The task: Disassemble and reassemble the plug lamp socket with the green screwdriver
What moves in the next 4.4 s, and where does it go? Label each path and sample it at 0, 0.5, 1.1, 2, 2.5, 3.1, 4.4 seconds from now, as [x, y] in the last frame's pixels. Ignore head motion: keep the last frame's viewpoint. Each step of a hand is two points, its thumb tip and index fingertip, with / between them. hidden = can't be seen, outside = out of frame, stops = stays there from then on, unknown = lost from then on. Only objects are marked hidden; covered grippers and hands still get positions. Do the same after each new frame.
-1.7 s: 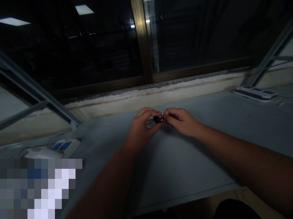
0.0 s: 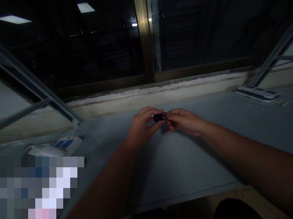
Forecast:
left hand: [164, 122]/[164, 114] [165, 120]/[161, 109] [166, 121]/[161, 112] [166, 122]/[162, 113] [164, 123]/[164, 119] [165, 124]/[166, 120] [167, 119]/[161, 111]
right hand: [164, 116]/[166, 120] [164, 116]/[165, 115] [164, 117]/[166, 114] [163, 115]/[164, 119] [163, 119]/[165, 121] [165, 120]/[166, 121] [167, 115]/[171, 113]

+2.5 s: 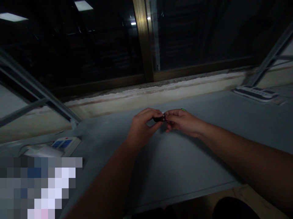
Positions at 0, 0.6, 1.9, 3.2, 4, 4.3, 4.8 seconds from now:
dark plug base with prongs: [159, 119] [160, 120] [161, 112] [163, 114] [155, 121] [153, 121] [157, 121]
left hand: [163, 123]/[162, 120] [164, 124]/[165, 121] [166, 119]/[159, 111] [168, 122]/[162, 115] [163, 114]/[154, 117] [158, 111]/[151, 117] [161, 121]/[158, 118]
right hand: [162, 119]/[164, 121] [164, 120]/[165, 121] [166, 115]/[169, 113] [167, 116]/[177, 115] [178, 128]/[177, 129] [179, 127]/[177, 129] [175, 123]/[173, 124]

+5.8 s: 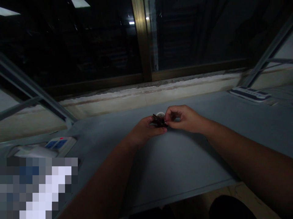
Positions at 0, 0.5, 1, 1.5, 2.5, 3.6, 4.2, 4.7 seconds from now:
dark plug base with prongs: [159, 122] [158, 120] [153, 122] [152, 117] [155, 116] [157, 114] [151, 112] [150, 116]
white lamp socket: [161, 115] [161, 115] [161, 115] [164, 112] [163, 110] [164, 108] [163, 109] [162, 115]
left hand: [168, 131]/[166, 123] [167, 127]/[164, 123] [158, 119]/[157, 118] [157, 119]/[157, 114] [158, 114]/[160, 115] [161, 112]/[164, 111] [161, 118]/[160, 107] [161, 122]/[162, 108]
right hand: [167, 125]/[168, 123] [165, 125]/[165, 123] [166, 125]/[159, 118] [167, 116]/[170, 115] [166, 115]/[170, 113] [159, 124]/[166, 110] [162, 126]/[164, 118] [162, 130]/[163, 126]

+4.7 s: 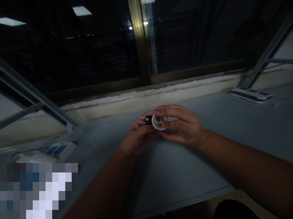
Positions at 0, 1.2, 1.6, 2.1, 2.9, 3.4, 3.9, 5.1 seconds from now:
dark plug base with prongs: [149, 120] [159, 122] [160, 121] [161, 122] [158, 121] [158, 121] [157, 120] [152, 120]
white lamp socket: [160, 121] [162, 114] [162, 114] [162, 114] [163, 114] [162, 113] [163, 116] [163, 120]
left hand: [160, 127]/[161, 112] [159, 117]/[163, 113] [157, 112]/[165, 111] [155, 111]/[165, 112] [168, 122]/[170, 119] [166, 121]/[168, 121] [164, 122]/[165, 114] [155, 113]/[160, 114]
right hand: [161, 134]/[162, 131] [161, 135]/[163, 120] [161, 130]/[160, 110] [160, 130]/[158, 111] [162, 127]/[160, 114] [162, 126]/[162, 113] [162, 129]/[162, 116] [161, 131]/[160, 127]

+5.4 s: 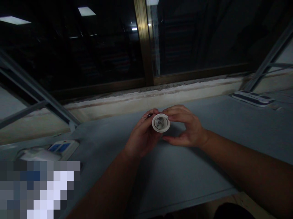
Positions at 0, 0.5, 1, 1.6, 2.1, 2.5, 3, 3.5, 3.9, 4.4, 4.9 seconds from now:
dark plug base with prongs: [151, 120] [151, 120] [155, 121] [150, 118] [146, 117] [146, 120] stops
white lamp socket: [161, 123] [161, 124] [162, 128] [151, 125] [150, 121] stops
green and black screwdriver: [184, 115] [184, 115] [184, 115] [189, 123] [177, 111] [175, 105] [172, 110] stops
left hand: [157, 114]/[157, 114] [159, 116]/[158, 113] [159, 116]/[159, 117] [154, 114]/[157, 117] [150, 115]/[150, 114] stops
right hand: [164, 140]/[164, 122] [164, 135]/[161, 119] [161, 137]/[159, 122] [179, 121]/[181, 113] [180, 103]/[184, 93] [182, 103]/[195, 91] [176, 110]/[187, 99] [176, 111]/[186, 101] stops

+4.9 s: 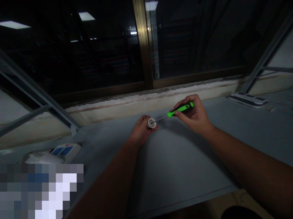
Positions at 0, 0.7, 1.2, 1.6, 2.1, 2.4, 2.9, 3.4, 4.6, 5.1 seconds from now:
dark plug base with prongs: [148, 123] [146, 122] [143, 119] [140, 120] [142, 120] stops
green and black screwdriver: [172, 114] [170, 116] [169, 116] [168, 121] [167, 125] stops
left hand: [152, 117]/[150, 118] [150, 117]/[149, 118] [147, 115]/[146, 117] [151, 117]/[145, 118] [153, 119]/[146, 119] [154, 121]/[147, 120] [154, 122]/[148, 121] [154, 123]/[147, 121] [154, 122]/[147, 120] [153, 119]/[147, 121]
right hand: [175, 113]/[184, 104] [180, 120]/[176, 115] [175, 119]/[175, 113] [171, 123]/[171, 119] [169, 127]/[170, 127] [168, 123]/[171, 129] [166, 126]/[171, 132] [166, 127]/[170, 129] [168, 131]/[171, 126] [166, 132]/[169, 128]

